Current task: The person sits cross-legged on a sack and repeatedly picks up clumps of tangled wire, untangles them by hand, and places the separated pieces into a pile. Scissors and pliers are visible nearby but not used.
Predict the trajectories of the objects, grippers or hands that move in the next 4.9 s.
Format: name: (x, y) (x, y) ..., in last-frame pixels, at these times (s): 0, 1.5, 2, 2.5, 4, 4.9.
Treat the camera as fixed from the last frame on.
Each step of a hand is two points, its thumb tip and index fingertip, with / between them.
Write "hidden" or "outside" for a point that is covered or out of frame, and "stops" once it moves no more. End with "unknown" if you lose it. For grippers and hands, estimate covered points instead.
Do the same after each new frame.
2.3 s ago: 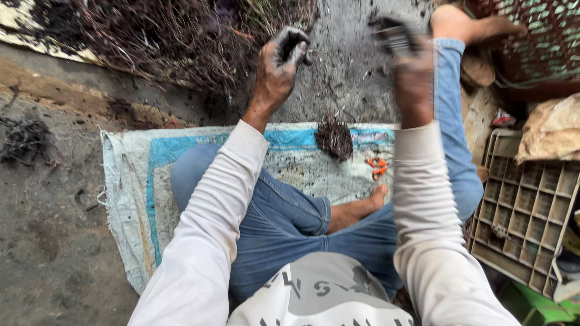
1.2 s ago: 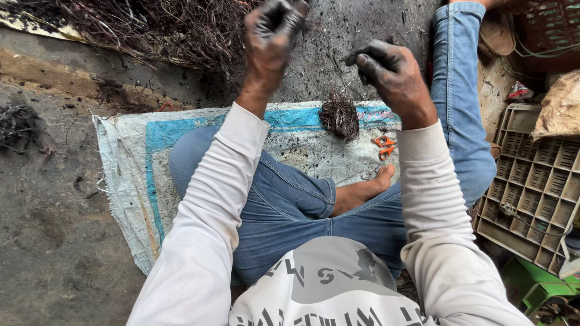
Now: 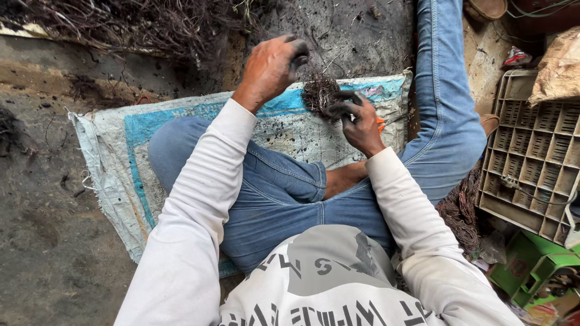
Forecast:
small bundle of dark wire: (320, 93) (320, 93) (320, 93) (320, 93) (330, 92) (306, 74)
large heap of tangled wire: (150, 23) outside (159, 14) (139, 40) stops
left hand: (307, 56)/(303, 56) outside unknown
right hand: (344, 113)/(333, 109) (356, 45)/(352, 64) (435, 51)/(424, 64) (421, 49)/(416, 43) (343, 81)/(349, 59) (323, 77)/(324, 45)

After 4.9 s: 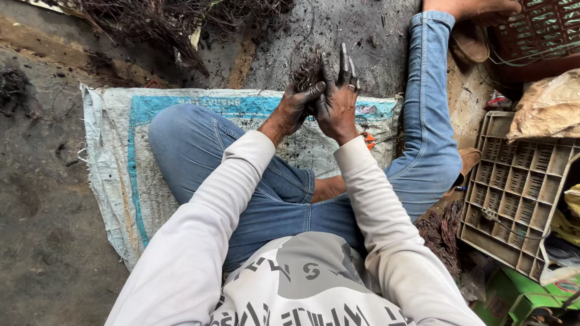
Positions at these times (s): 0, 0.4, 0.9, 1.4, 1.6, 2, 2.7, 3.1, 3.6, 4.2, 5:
small bundle of dark wire: (310, 80) (317, 85) (316, 82) (318, 89) (316, 89) (310, 81) (308, 79) (311, 77) (305, 75) (303, 80) (316, 96)
left hand: (320, 87)/(320, 81) (332, 106)/(323, 86) (329, 102)/(323, 77) (331, 98)/(328, 87) (328, 91)/(327, 84) (321, 86)/(326, 81) (307, 65)/(322, 65) (313, 76)/(317, 66) (322, 90)/(320, 66) (318, 86)/(320, 71) (319, 110)/(314, 88)
right hand: (323, 86)/(327, 59) (339, 80)/(340, 72) (347, 58)/(348, 55) (344, 62)/(354, 47) (343, 59)/(344, 47) (330, 108)/(316, 88) (301, 131)/(355, 91) (332, 84)/(330, 59) (323, 89)/(322, 53) (300, 126)/(314, 58) (320, 13)/(313, 17)

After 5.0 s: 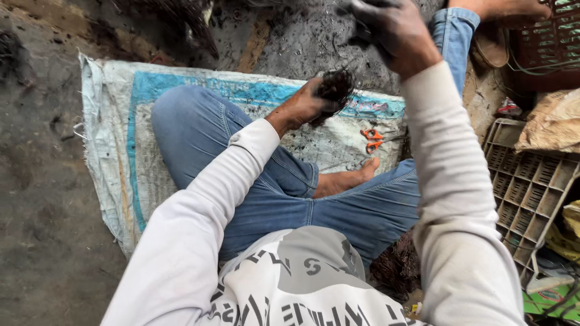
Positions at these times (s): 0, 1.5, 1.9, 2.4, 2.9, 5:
small bundle of dark wire: (333, 92) (313, 81) (325, 73) (329, 95) (331, 101) (373, 93)
left hand: (334, 108)/(331, 84) (330, 84)/(328, 61) (333, 83)/(331, 60) (342, 102)/(339, 85) (331, 109)/(327, 89) unknown
right hand: (353, 6)/(344, 9) (285, 33)/(295, 5) (337, 6)/(333, 6) (350, 78)/(348, 64) (338, 89)/(344, 83) (384, 73)/(379, 65)

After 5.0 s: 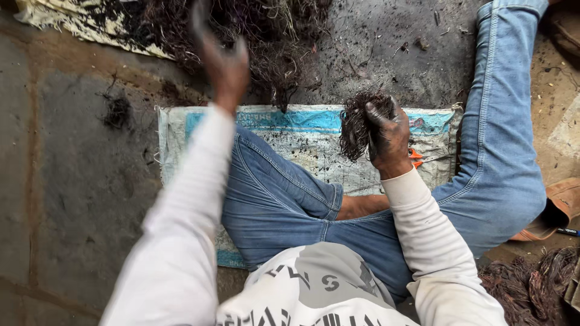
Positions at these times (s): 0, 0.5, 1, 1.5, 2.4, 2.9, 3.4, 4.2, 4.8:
small bundle of dark wire: (364, 124) (379, 121) (392, 131) (453, 131) (465, 136) (488, 157) (494, 139) outside (494, 76)
large heap of tangled wire: (243, 38) (232, 30) (231, 8) (230, 0) (207, 34) (244, 13) (239, 41) stops
right hand: (370, 103)/(368, 94) (391, 100)/(385, 91) (403, 108)/(394, 101) (475, 107)/(464, 101) (499, 119)/(485, 112) (519, 153)/(505, 126) (541, 139)/(512, 109) outside (524, 58)/(518, 34)

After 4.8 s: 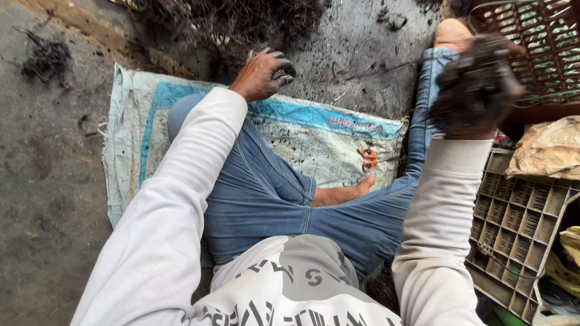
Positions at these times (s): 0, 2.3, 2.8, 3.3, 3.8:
small bundle of dark wire: (473, 86) (372, 125) (410, 124) (418, 122) (520, 97)
large heap of tangled wire: (231, 23) hidden (242, 15) (234, 7) outside
right hand: (495, 76)/(495, 59) (380, 111)/(390, 107) (432, 111)/(428, 109) (437, 123)/(432, 116) (544, 100)/(525, 94)

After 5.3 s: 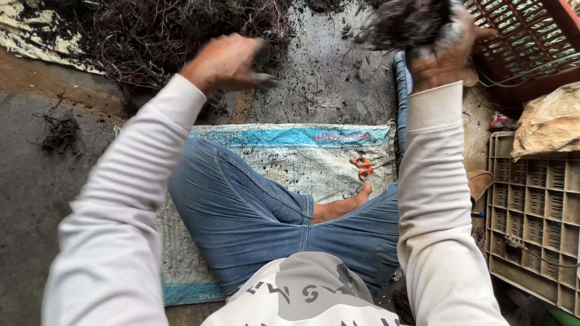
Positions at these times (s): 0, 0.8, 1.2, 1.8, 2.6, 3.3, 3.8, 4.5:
small bundle of dark wire: (411, 23) (307, 36) (313, 40) (305, 45) (300, 47) (308, 55) (311, 61) (304, 70)
left hand: (277, 86)/(257, 51) (320, 76)/(279, 19) (290, 57)/(290, 14) (302, 68)/(302, 48) (311, 72)/(300, 34) (310, 63)/(308, 60) (312, 69)/(307, 66) (309, 76)/(300, 62)
right hand: outside (332, 21)/(328, 5) (344, 12)/outside (324, 53)/(321, 47) (300, 56)/(298, 43) (324, 49)/(323, 44) (334, 49)/(331, 50) (386, 108)/(388, 102)

